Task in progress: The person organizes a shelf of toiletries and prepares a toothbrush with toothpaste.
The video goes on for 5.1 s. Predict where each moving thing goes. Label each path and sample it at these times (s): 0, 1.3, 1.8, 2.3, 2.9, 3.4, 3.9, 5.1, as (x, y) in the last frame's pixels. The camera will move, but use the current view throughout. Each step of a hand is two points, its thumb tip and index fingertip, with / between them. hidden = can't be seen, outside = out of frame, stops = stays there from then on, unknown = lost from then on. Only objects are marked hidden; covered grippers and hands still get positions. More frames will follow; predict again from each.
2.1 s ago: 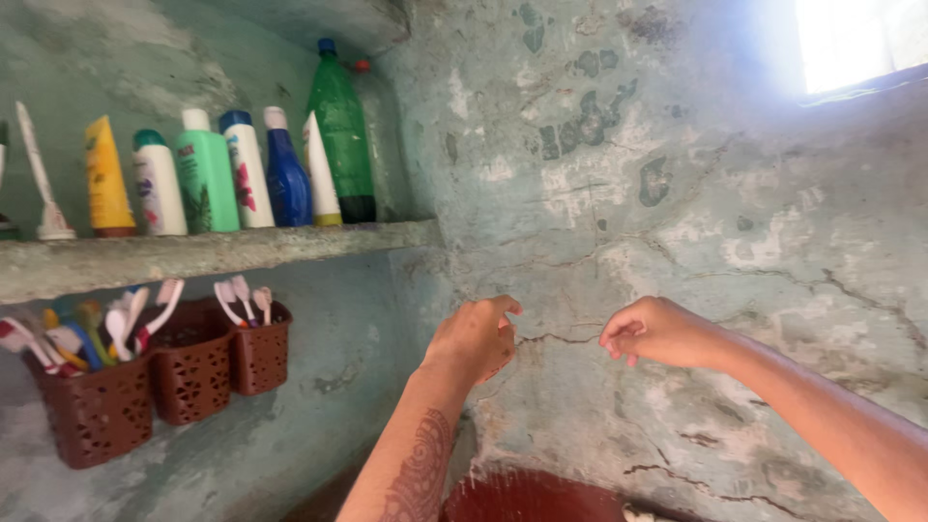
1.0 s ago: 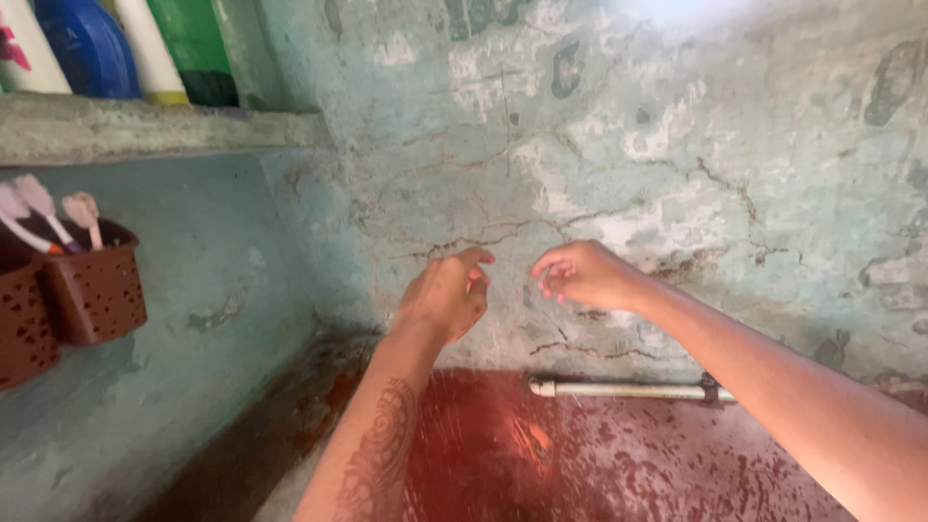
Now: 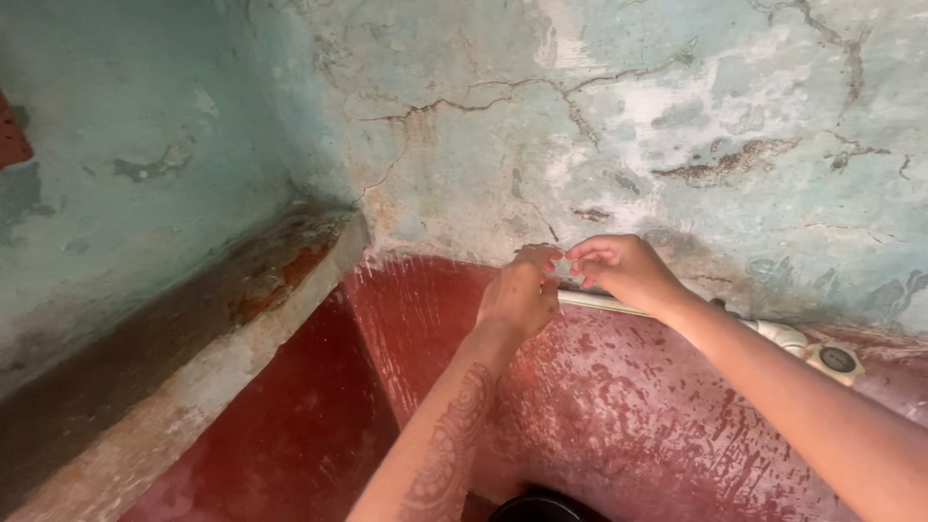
yellow-handled metal tongue cleaner: hidden hidden hidden hidden hidden hidden outside (552, 499)
left hand: (552, 285)/(555, 255) (536, 448)/(545, 435) (532, 490)/(538, 481) outside outside outside outside (529, 478)/(525, 472)
right hand: (574, 269)/(567, 259) (570, 447)/(566, 446) (556, 496)/(552, 494) outside outside outside outside (563, 512)/(565, 511)

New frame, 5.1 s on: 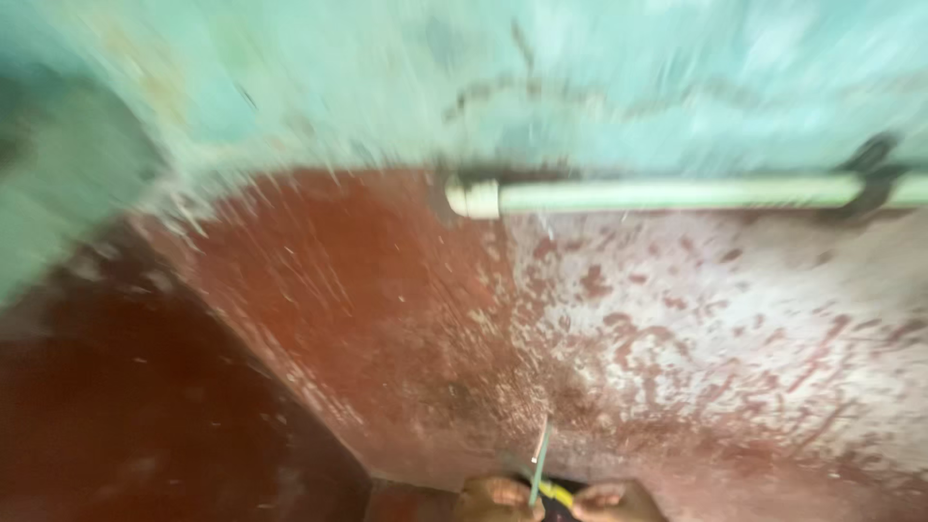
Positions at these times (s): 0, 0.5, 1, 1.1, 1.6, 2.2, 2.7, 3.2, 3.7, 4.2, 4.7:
yellow-handled metal tongue cleaner: (554, 492) (578, 271) (686, 90) (707, 35) outside hidden hidden hidden hidden hidden hidden
plain steel tongue cleaner: (539, 463) (571, 258) (626, 71) (621, 36) outside hidden hidden hidden hidden hidden hidden
left hand: (525, 489)/(516, 477) (571, 342)/(554, 321) (641, 235)/(596, 208) (629, 228)/(584, 206) (330, 51)/(315, 27) unknown
right hand: (573, 508)/(574, 501) (647, 314)/(632, 306) (803, 141)/(745, 153) (833, 89)/(766, 114) outside unknown

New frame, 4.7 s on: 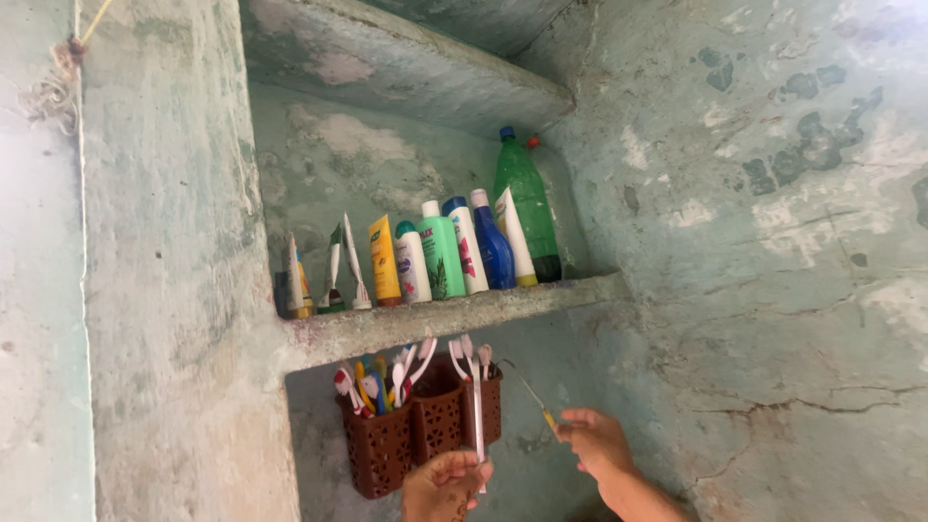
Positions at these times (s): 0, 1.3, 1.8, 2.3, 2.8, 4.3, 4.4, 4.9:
yellow-handled metal tongue cleaner: (532, 396) (504, 387) (502, 375) (515, 403) (510, 406) (500, 427) stops
plain steel tongue cleaner: (477, 413) (518, 402) (514, 393) (507, 399) (506, 412) (497, 437) stops
left hand: (486, 471)/(481, 465) (472, 444)/(468, 441) (466, 435)/(463, 428) (474, 426)/(470, 424) (471, 425)/(468, 419) (606, 384)/(591, 389) (630, 384)/(612, 390) (778, 372)/(751, 376)
right hand: (559, 429)/(563, 419) (521, 421)/(518, 432) (520, 411)/(514, 421) (512, 402)/(509, 401) (518, 416)/(515, 419) (677, 402)/(672, 399) (712, 396)/(707, 393) (906, 362)/(893, 363)

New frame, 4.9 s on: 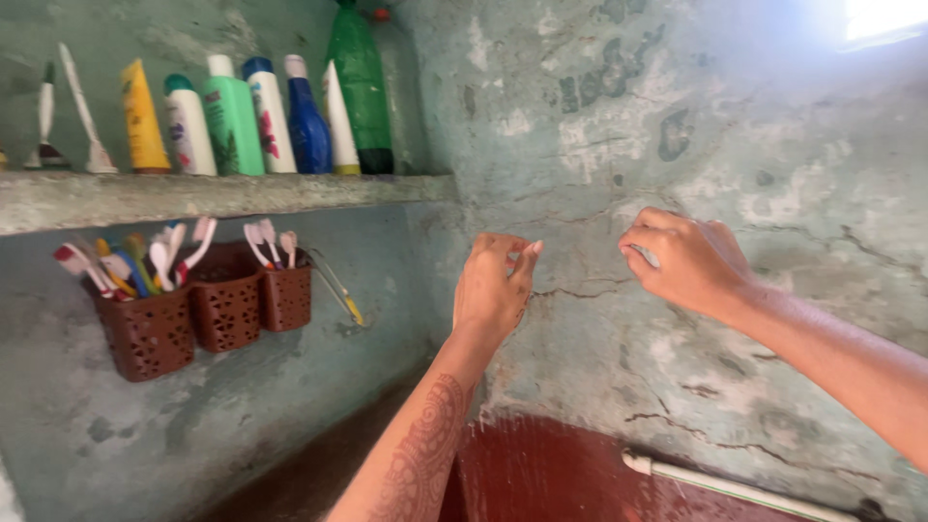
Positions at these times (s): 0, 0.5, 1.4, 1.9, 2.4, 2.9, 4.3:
left hand: (538, 246)/(527, 251) (663, 293)/(648, 293) (652, 409)/(649, 396) (642, 494)/(642, 481) outside outside outside
right hand: (633, 253)/(627, 253) (723, 290)/(716, 287) (696, 417)/(692, 417) (667, 514)/(664, 514) outside outside outside

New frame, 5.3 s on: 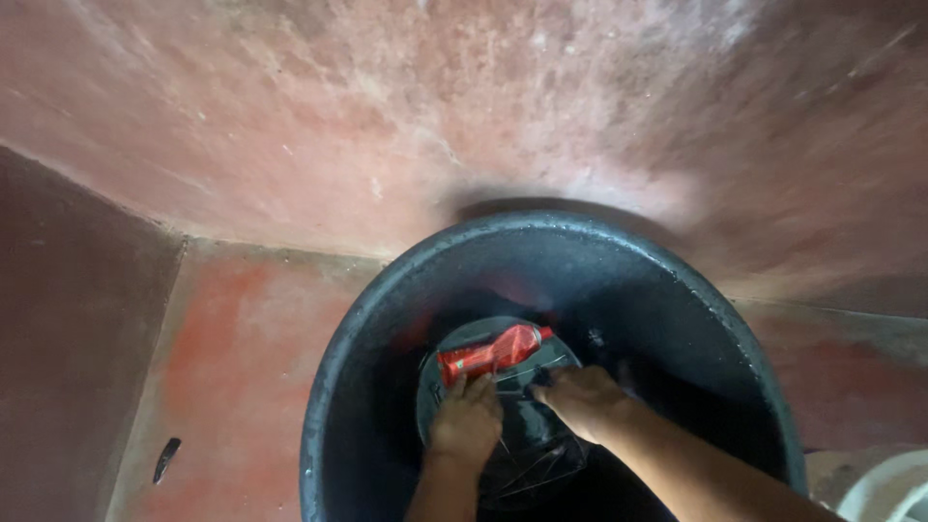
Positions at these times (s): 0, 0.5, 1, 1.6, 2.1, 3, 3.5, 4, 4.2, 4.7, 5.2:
plain steel tongue cleaner: (519, 374) (523, 374) (513, 377) (524, 378) (537, 335) outside hidden hidden hidden hidden hidden
left hand: (490, 422)/(491, 401) (488, 424)/(492, 395) (439, 452)/(453, 416) (420, 448)/(414, 442) (459, 447)/(451, 433) unknown
right hand: (533, 396)/(549, 396) (562, 412)/(561, 402) (564, 401)/(572, 401) (574, 405)/(580, 411) (605, 408)/(606, 416) outside unknown

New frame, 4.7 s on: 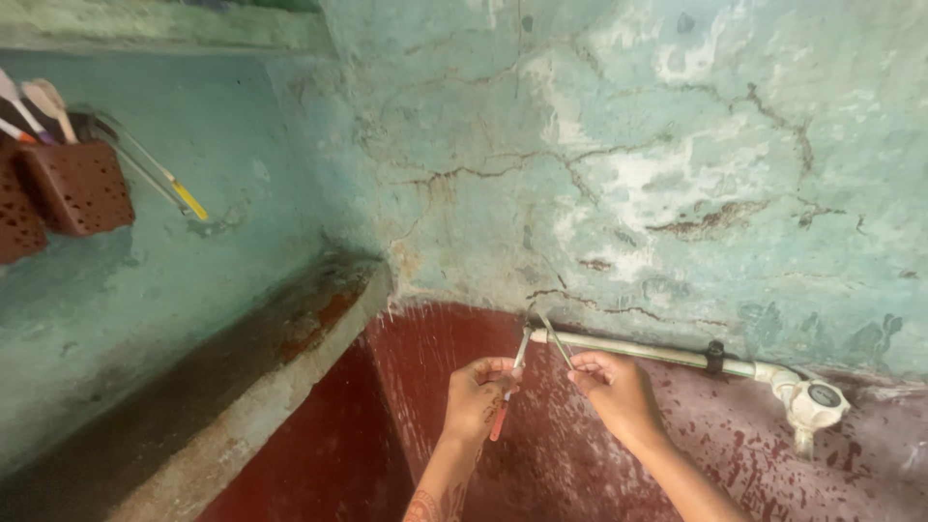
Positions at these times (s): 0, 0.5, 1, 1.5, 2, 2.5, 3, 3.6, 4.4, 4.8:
plain steel tongue cleaner: (557, 341) (527, 284) (441, 202) (312, 115) outside (133, 36) (150, 72) (156, 89) (145, 72) (145, 72)
pink-handled metal tongue cleaner: (516, 364) (478, 306) (393, 260) (286, 183) (134, 133) (93, 107) (112, 107) (117, 88) (121, 88) (142, 93)
left hand: (515, 372)/(520, 367) (477, 318)/(480, 312) (390, 272)/(394, 271) (269, 208)/(276, 204) (124, 162)/(129, 163) (89, 143)/(93, 139) (109, 139)/(113, 134) (113, 118)/(117, 115) (129, 104)/(132, 100) (142, 125)/(144, 116)
right hand: (573, 375)/(573, 363) (543, 314)/(543, 302) (480, 248)/(482, 237) (373, 165)/(372, 157) (222, 76)/(227, 73) (202, 102)/(202, 105) (207, 124)/(204, 110) (203, 135)/(193, 122) (130, 148)/(128, 149) (161, 139)/(159, 145)

